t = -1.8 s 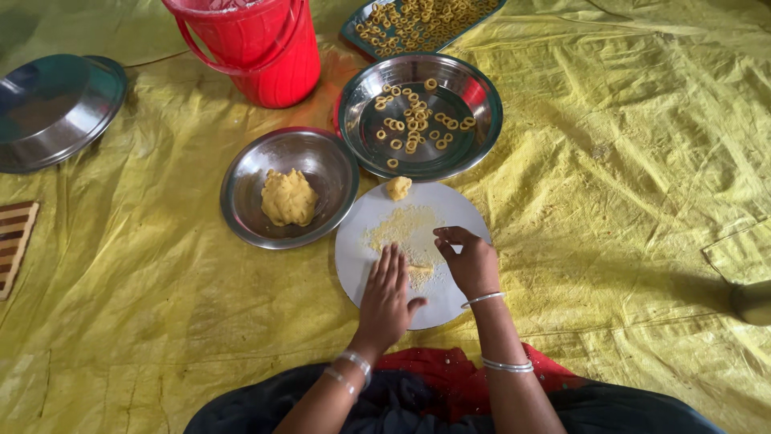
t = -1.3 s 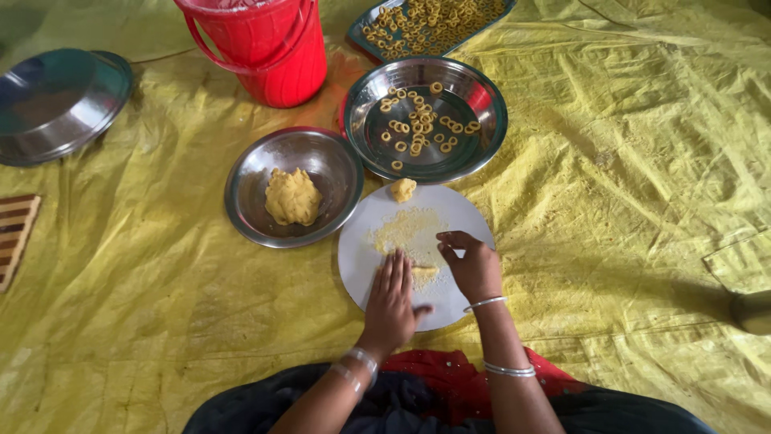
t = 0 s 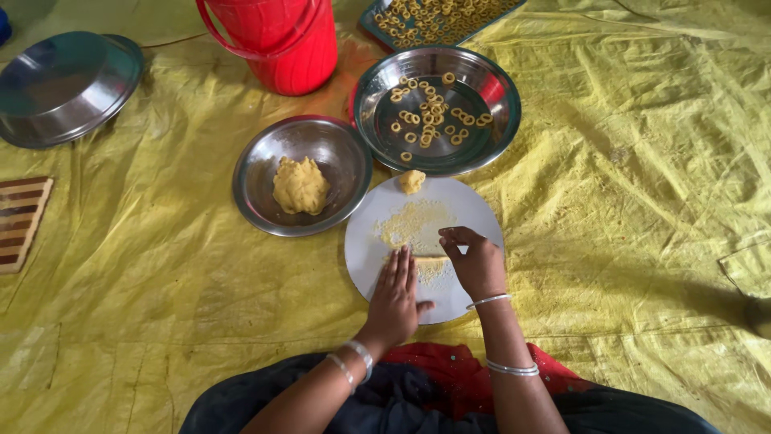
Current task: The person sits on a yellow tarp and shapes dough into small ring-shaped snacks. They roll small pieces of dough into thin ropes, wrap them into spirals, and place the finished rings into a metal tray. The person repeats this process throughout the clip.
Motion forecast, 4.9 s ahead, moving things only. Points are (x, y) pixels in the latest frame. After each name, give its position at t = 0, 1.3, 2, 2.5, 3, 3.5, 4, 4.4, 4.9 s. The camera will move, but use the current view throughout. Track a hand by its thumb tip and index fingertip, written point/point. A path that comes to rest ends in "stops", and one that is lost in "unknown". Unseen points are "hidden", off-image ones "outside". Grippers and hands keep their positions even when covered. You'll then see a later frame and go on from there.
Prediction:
thin dough rope: (420, 259) (420, 245) (418, 231) (416, 231) (404, 237) (409, 239) (426, 231) (431, 233) (421, 248)
left hand: (438, 296)/(409, 250) (435, 270)/(413, 228) (453, 256)/(430, 215) (451, 257)/(430, 218) (462, 254)/(442, 213) (468, 255)/(450, 216) (439, 250)/(415, 213) (444, 259)/(424, 219) (395, 278)/(368, 240)
right hand: (443, 239)/(443, 233) (477, 216)/(453, 229) (479, 216)/(456, 228) (480, 214)/(456, 226) (551, 208)/(490, 210) (540, 209)/(483, 213) (536, 208)/(479, 214) (527, 210)/(471, 218) (492, 215)/(463, 224)

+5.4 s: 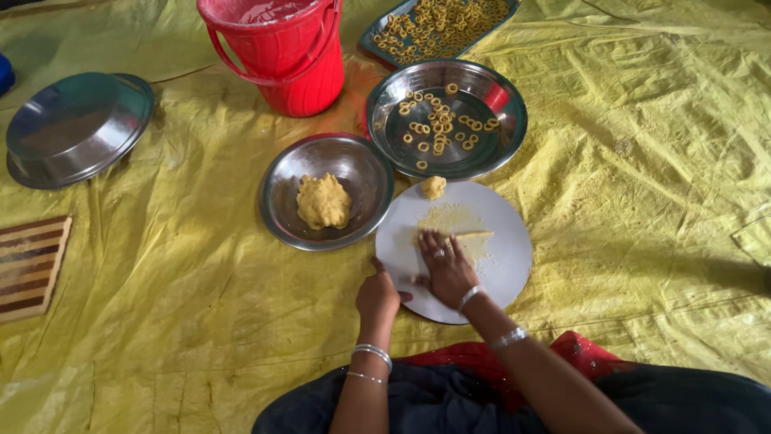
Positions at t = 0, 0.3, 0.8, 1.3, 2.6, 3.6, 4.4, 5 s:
thin dough rope: (459, 236) (453, 244) (452, 250) (453, 242) (449, 233) (445, 233) (438, 244) (442, 235)
right hand: (411, 277)/(421, 234) (406, 283)/(423, 244) (404, 291)/(423, 252) (398, 284)/(418, 241) (411, 254)/(431, 213) (431, 253)/(452, 213) (431, 278)/(448, 231) (441, 261)/(458, 218)

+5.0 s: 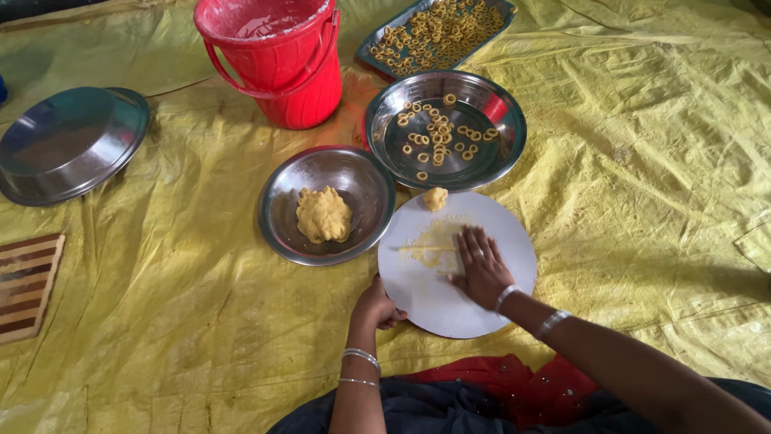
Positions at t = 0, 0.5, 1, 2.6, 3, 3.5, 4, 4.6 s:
thin dough rope: (447, 248) (444, 264) stops
left hand: (404, 315)/(385, 274) (405, 317)/(383, 277) (405, 319)/(381, 278) (517, 428)/(492, 405) (483, 406)/(473, 391) (543, 400)/(540, 385) (587, 373)/(559, 383) (553, 355)/(534, 342)
right hand: (447, 274)/(462, 230) (445, 225)/(478, 193) (442, 223)/(475, 190) outside (550, 255)/(540, 241) (506, 258)/(509, 256) (517, 241)/(521, 239) (507, 247)/(507, 242)

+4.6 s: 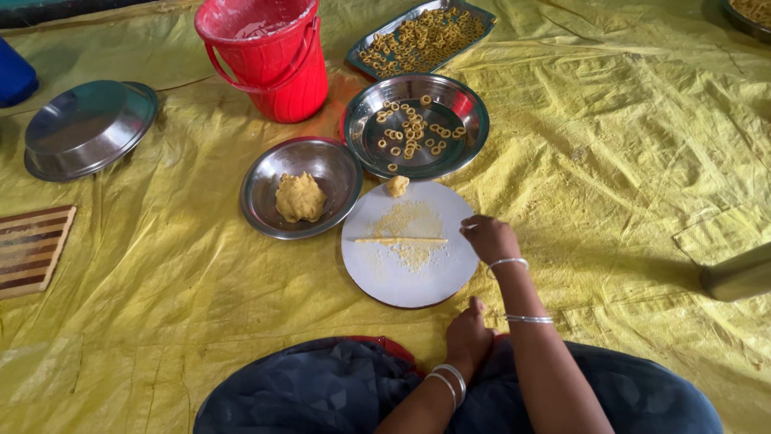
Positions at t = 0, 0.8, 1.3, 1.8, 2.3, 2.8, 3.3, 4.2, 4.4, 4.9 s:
thin dough rope: (400, 239) (392, 244) (397, 238) (389, 238) (386, 241) (384, 243) (389, 245) stops
small dough ring: hidden hidden hidden hidden (405, 260) (405, 267) (404, 266) (392, 135) hidden hidden
left hand: (498, 329)/(484, 317) (406, 262)/(413, 265) (399, 244)/(402, 239) (397, 241)/(405, 245) (403, 250)/(407, 260) (402, 255)/(407, 265) (401, 255)/(406, 267) (383, 144)/(380, 158) (383, 166)/(380, 173) (392, 268)/(400, 267)
right hand: (460, 230)/(463, 226) (421, 253)/(425, 251) (421, 247)/(419, 241) (408, 248)/(412, 242) (403, 251)/(406, 241) (407, 251)/(397, 247) (414, 247)/(413, 246) (428, 238)/(430, 237) (429, 237)/(431, 237) (419, 255)/(421, 249)

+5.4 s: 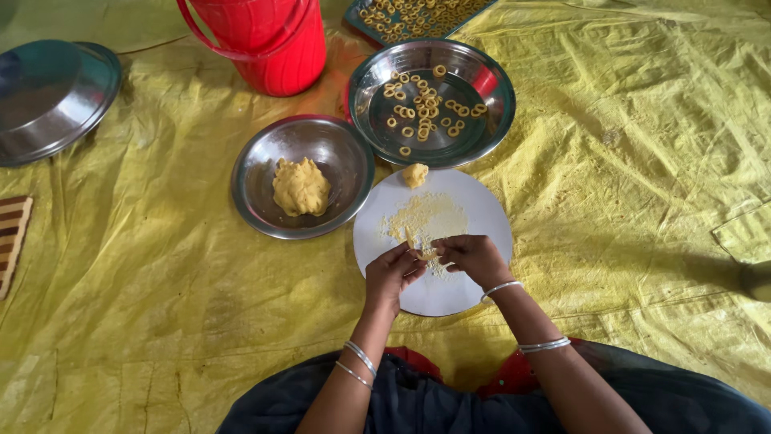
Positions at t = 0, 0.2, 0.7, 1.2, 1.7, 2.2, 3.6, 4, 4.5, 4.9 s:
small dough ring: hidden hidden (422, 263) (425, 271) (431, 279) (423, 279) (424, 261) (419, 266) (427, 142) (417, 130)
left hand: (411, 252)/(413, 247) (414, 251)/(417, 245) (415, 254)/(420, 252) (420, 260)/(422, 268) (427, 266)/(429, 278) (425, 267)/(424, 277) (414, 253)/(420, 262) (420, 260)/(422, 269) (424, 142)/(406, 140) (422, 228)/(412, 210)
right hand: (443, 254)/(437, 243) (434, 257)/(431, 245) (426, 258)/(429, 241) (425, 260)/(424, 243) (429, 264)/(419, 253) (441, 250)/(441, 248) (429, 254)/(427, 242) (440, 244)/(438, 229) (464, 225)/(462, 213) (463, 223)/(463, 215)

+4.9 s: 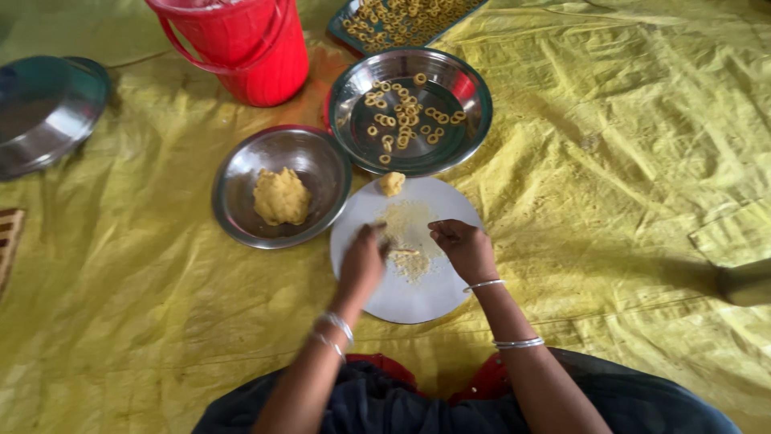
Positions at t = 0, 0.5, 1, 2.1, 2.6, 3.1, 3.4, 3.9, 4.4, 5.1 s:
thin dough rope: (401, 252) (387, 246) (391, 249) (393, 249) (390, 246) (399, 248) (399, 245) (396, 244) (399, 237) (395, 249)
left hand: (394, 238)/(384, 220) (419, 281)/(396, 243) (426, 287)/(399, 250) (433, 289)/(408, 248) (440, 288)/(415, 248) (435, 282)/(416, 243) (437, 265)/(414, 228) (421, 273)/(401, 237) (425, 267)/(403, 230) (421, 295)/(395, 247)

